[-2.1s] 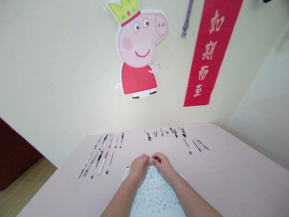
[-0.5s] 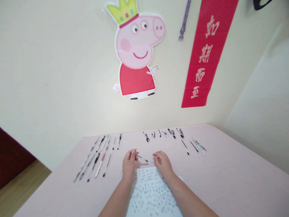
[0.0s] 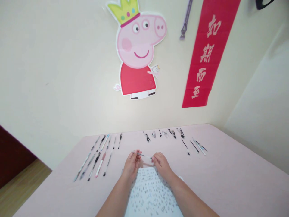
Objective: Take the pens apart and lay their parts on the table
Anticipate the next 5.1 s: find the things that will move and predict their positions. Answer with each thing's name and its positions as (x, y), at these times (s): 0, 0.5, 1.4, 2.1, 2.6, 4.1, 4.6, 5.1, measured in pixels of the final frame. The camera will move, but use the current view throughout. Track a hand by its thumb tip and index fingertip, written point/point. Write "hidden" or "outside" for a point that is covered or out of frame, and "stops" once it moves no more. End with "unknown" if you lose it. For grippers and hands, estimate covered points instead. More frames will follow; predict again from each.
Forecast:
left hand: (137, 151)/(138, 151) (142, 154)/(143, 154) (142, 154)/(142, 154) (142, 154)/(143, 154) (142, 154)/(142, 154) (144, 155)/(143, 158) (146, 156)/(146, 157) (146, 157)/(145, 153)

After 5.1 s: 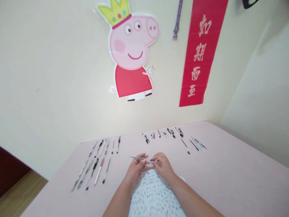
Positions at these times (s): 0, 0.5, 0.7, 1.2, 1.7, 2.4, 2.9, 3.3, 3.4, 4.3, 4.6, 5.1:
clear pen barrel: (138, 158) (136, 159) (136, 160) (136, 159) (136, 160) (136, 159) (133, 159) (131, 160) (131, 160) (143, 160) (146, 161) (148, 165)
left hand: (146, 160)/(145, 156) (145, 158)/(144, 162) (144, 157)/(143, 161) (142, 157)/(141, 159) (144, 157)/(142, 159) (145, 158)/(144, 161) (137, 156)/(136, 156) (133, 156)/(133, 156) (133, 156)/(132, 156) (148, 162)/(146, 161) (149, 163)/(147, 163) (148, 179)/(150, 181)
right hand: (152, 161)/(152, 162) (152, 162)/(152, 162) (153, 162)/(152, 162) (154, 165)/(152, 165) (154, 165)/(151, 164) (152, 162)/(151, 163) (158, 155)/(156, 156) unknown

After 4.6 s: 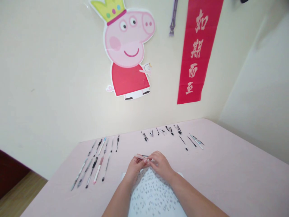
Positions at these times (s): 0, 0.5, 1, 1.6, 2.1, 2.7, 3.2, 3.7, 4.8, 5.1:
thin black ink refill: (145, 156) (146, 156) (144, 156) (144, 156) (146, 156) (143, 155) (139, 149) (134, 140) (137, 132) (137, 132)
left hand: (147, 160)/(145, 160) (147, 176)/(148, 178) (148, 184)/(150, 181) (148, 185)/(151, 180) (148, 187)/(151, 182) (148, 188)/(152, 183) (149, 188)/(152, 184) (149, 187)/(152, 184) (149, 188)/(152, 178) (149, 186)/(152, 182)
right hand: (149, 162)/(147, 160) (154, 161)/(152, 162) (157, 165)/(154, 160) (149, 173)/(143, 160) (152, 164)/(148, 154) (151, 164)/(143, 157) (144, 157)/(137, 153) (136, 146)/(132, 142) (137, 138)/(135, 135) (137, 138)/(135, 134)

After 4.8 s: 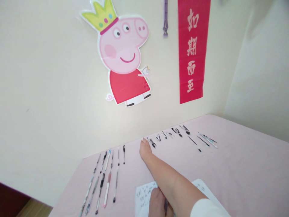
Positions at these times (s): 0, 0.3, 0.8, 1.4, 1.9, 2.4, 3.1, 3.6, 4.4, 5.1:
left hand: (169, 203)/(170, 189) (168, 201)/(171, 196) (168, 203)/(171, 196) (168, 203)/(171, 196) (167, 203)/(171, 196) (168, 204)/(171, 196) (168, 203)/(171, 196) (168, 202)/(171, 200) (158, 188)/(159, 181) (132, 160)/(127, 158)
right hand: (144, 145)/(142, 141) (144, 145)/(142, 141) (151, 143)/(147, 140) (150, 143)/(148, 139) (148, 144)/(145, 141) (140, 150)/(139, 146) (141, 149)/(140, 145) (152, 171)/(147, 168) (168, 183)/(160, 175) (168, 183)/(160, 175)

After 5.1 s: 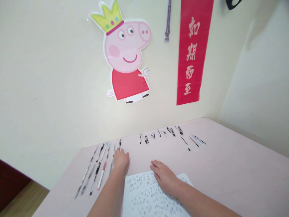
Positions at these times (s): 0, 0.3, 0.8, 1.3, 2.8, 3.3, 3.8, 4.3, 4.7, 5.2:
pen with black grip: (120, 145) (120, 146) (123, 149) (140, 153) (143, 175) (143, 175) (143, 175) (144, 173) stops
clear pen cap with black clip: (121, 142) (121, 143) (124, 146) (143, 143) (153, 171) (153, 169) (152, 169) (153, 164) (157, 162) (157, 162)
left hand: (127, 153)/(122, 151) (123, 153)/(123, 154) (120, 155)/(122, 153) (137, 161)/(140, 156) (150, 173)/(152, 175) (150, 173)/(153, 174) (151, 172)/(153, 171) (148, 172)/(148, 167) (146, 173)/(148, 171) (146, 173)/(148, 173)
right hand: (156, 174)/(150, 167) (156, 174)/(150, 167) (156, 175)/(150, 167) (157, 166)/(152, 159) (154, 171)/(151, 171) (154, 172)/(151, 170) (154, 171)/(152, 170) (156, 165)/(154, 165) (161, 162)/(158, 161) (161, 162)/(160, 162)

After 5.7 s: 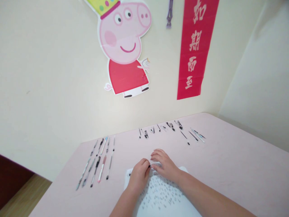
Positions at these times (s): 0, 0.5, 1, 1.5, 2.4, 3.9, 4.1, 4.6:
left hand: (148, 168)/(151, 170) (149, 168)/(153, 170) (149, 167)/(153, 165) (148, 167)/(152, 168) (147, 167)/(151, 167) (147, 164)/(148, 165) stops
right hand: (152, 166)/(151, 162) (153, 165)/(152, 169) (154, 164)/(153, 165) (155, 164)/(153, 165) (155, 163)/(154, 163) (159, 159)/(156, 159) (159, 159)/(156, 158) (158, 159)/(154, 155)

